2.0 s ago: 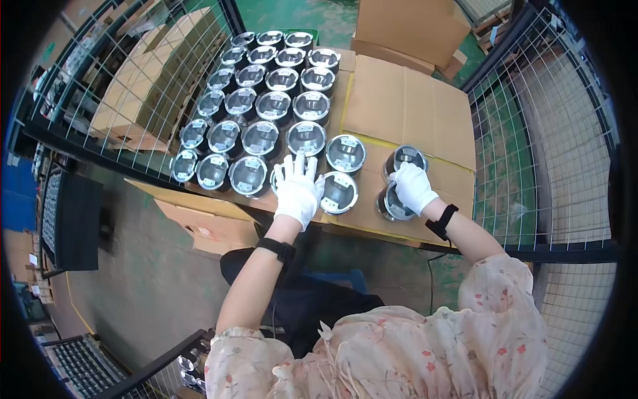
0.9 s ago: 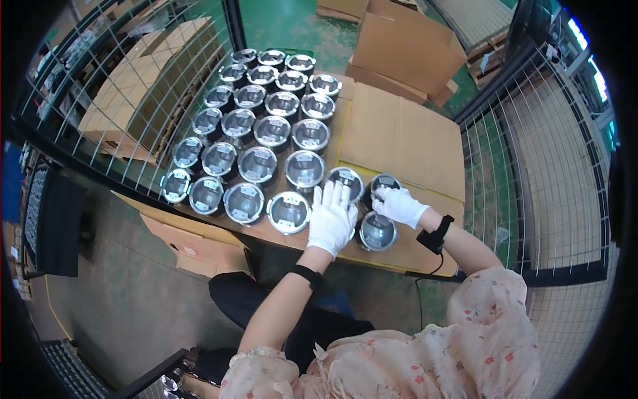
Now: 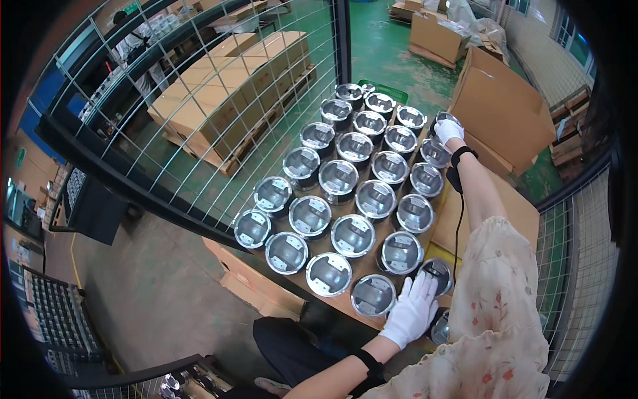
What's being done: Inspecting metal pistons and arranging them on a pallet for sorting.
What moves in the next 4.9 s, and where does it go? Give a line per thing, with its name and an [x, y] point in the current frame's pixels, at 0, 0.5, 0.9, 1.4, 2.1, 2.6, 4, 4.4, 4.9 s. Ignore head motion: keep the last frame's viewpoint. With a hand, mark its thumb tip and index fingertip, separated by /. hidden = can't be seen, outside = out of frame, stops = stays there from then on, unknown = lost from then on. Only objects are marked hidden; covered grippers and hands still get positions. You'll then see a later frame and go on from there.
silver metal piston: [442, 327] [442, 327] [442, 327] [447, 323] [464, 241] [442, 226] [443, 233] stops
left hand: [437, 304]/[433, 280] [434, 303]/[431, 280] [429, 298]/[428, 274] [319, 354]/[326, 343] [224, 394]/[221, 387] [227, 397]/[223, 391] outside/[231, 397] outside/[218, 398] outside
right hand: [435, 126]/[437, 126] [427, 132]/[429, 132] [455, 161]/[451, 153] [434, 331]/[435, 324] [458, 244]/[455, 238] [434, 237]/[433, 235] [374, 251]/[375, 241] [405, 188]/[405, 186] [404, 197]/[405, 190]

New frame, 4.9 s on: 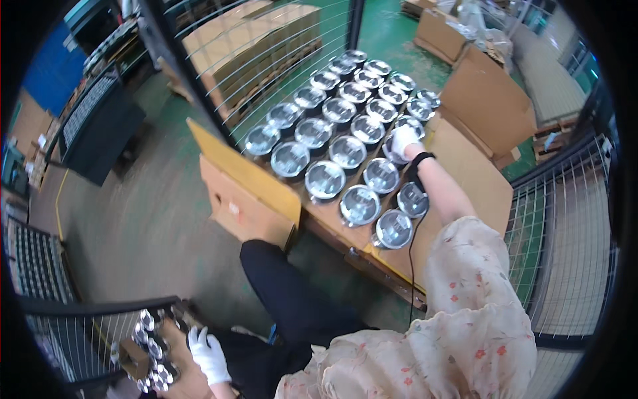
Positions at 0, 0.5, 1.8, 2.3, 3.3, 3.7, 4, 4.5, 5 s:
silver metal piston: hidden hidden outside outside outside outside [239, 345] [496, 151] [443, 130]
silver metal piston: hidden hidden outside outside outside outside [267, 390] [469, 177] [428, 153]
left hand: [208, 338]/[204, 331] [212, 347]/[206, 340] outside outside outside outside [202, 371]/[195, 368] [189, 348]/[181, 340] [175, 341]/[163, 332]
right hand: [394, 144]/[396, 140] [288, 246]/[285, 239] [248, 190]/[246, 190] outside outside outside [250, 370]/[246, 359] [478, 160]/[480, 164] [428, 141]/[429, 140]

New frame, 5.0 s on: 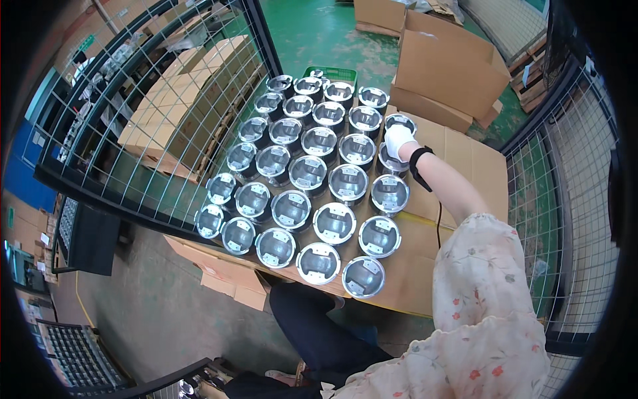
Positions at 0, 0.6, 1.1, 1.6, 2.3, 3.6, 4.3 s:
silver metal piston: hidden [305, 322] [275, 360] hidden hidden [403, 281] [399, 285]
silver metal piston: hidden [351, 383] [368, 339] [423, 97] [408, 107] [406, 119] [406, 119]
left hand: outside [332, 345]/[321, 334] [267, 345]/[282, 349] [163, 362]/[178, 366] [184, 351]/[186, 346] [359, 339]/[356, 337] [273, 371]/[259, 365]
right hand: [389, 144]/[391, 142] [370, 376]/[361, 330] [379, 318]/[373, 319] [425, 98]/[424, 97] [412, 108]/[424, 114] [417, 282]/[411, 264] [368, 254]/[362, 242]

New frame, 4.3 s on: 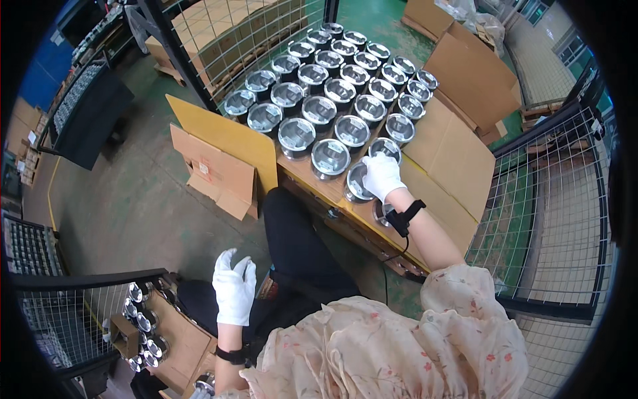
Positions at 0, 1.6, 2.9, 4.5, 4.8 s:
silver metal piston: hidden outside outside [234, 394] [179, 352]
silver metal piston: hidden [208, 386] [208, 386] [276, 387] [220, 377]
silver metal piston: hidden outside outside [213, 387] hidden
left hand: [249, 266]/[237, 253] [202, 326]/[199, 325] [248, 398]/[247, 396] [216, 379]/[215, 380] [182, 301]/[180, 300]
right hand: [366, 175]/[363, 164] [286, 197]/[274, 186] [237, 379]/[235, 381] [262, 389]/[262, 387] [200, 369]/[203, 366]

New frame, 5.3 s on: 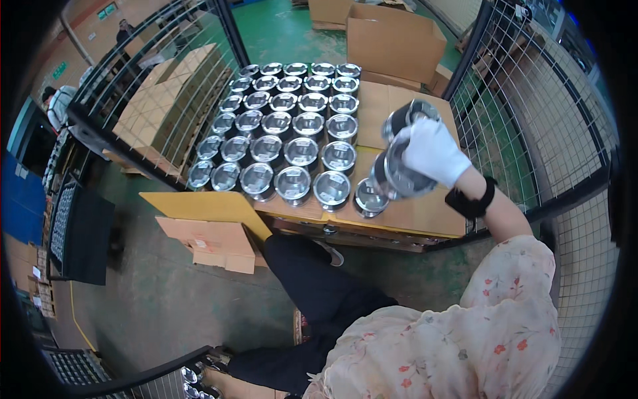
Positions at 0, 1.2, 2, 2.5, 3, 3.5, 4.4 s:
silver metal piston: [410, 122] [373, 129] [373, 129] [373, 129] [373, 129] hidden hidden
silver metal piston: [401, 173] [374, 158] stops
silver metal piston: hidden [421, 151] [414, 166] [421, 107] [374, 90] [367, 87] hidden
silver metal piston: hidden [425, 209] [410, 206] [417, 138] [377, 113] [370, 103] hidden
left hand: [213, 335]/[208, 329] [418, 189]/[413, 183] [391, 190]/[381, 169] [396, 190]/[381, 171] [399, 191]/[385, 173] [342, 229]/[335, 217] outside
right hand: [406, 147]/[398, 144] [460, 149]/[457, 141] [404, 193]/[405, 192] [421, 123]/[417, 126] [374, 104]/[371, 107] [346, 121]/[341, 119] [268, 347]/[264, 345]

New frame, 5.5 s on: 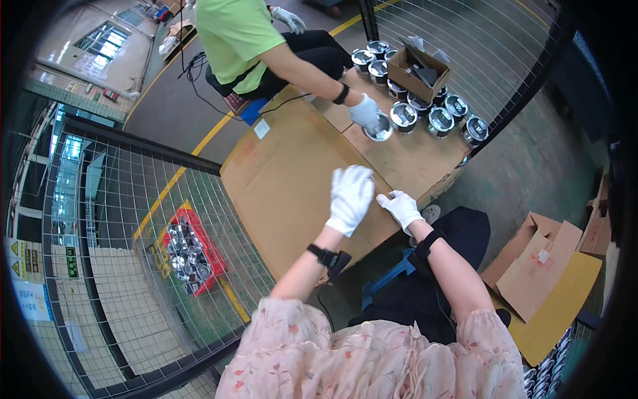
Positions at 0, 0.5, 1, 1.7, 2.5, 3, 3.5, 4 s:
flat brown and yellow cardboard sheet: [304, 190] [308, 197] [321, 204] [587, 146] [528, 299] [548, 292] [541, 287] [541, 287]
left hand: [370, 183]/[370, 173] [253, 251]/[256, 258] [242, 262]/[254, 265] [360, 249]/[398, 206] [566, 236]/[562, 237] [513, 223]/[511, 226] [401, 231]/[406, 231] [384, 240]/[388, 241]
right hand: [378, 198]/[391, 194] [380, 184]/[391, 188] [419, 205]/[422, 214] [553, 320]/[542, 313] [471, 349]/[465, 355] [520, 338]/[523, 335] [514, 343]/[516, 334] [507, 328]/[507, 324]

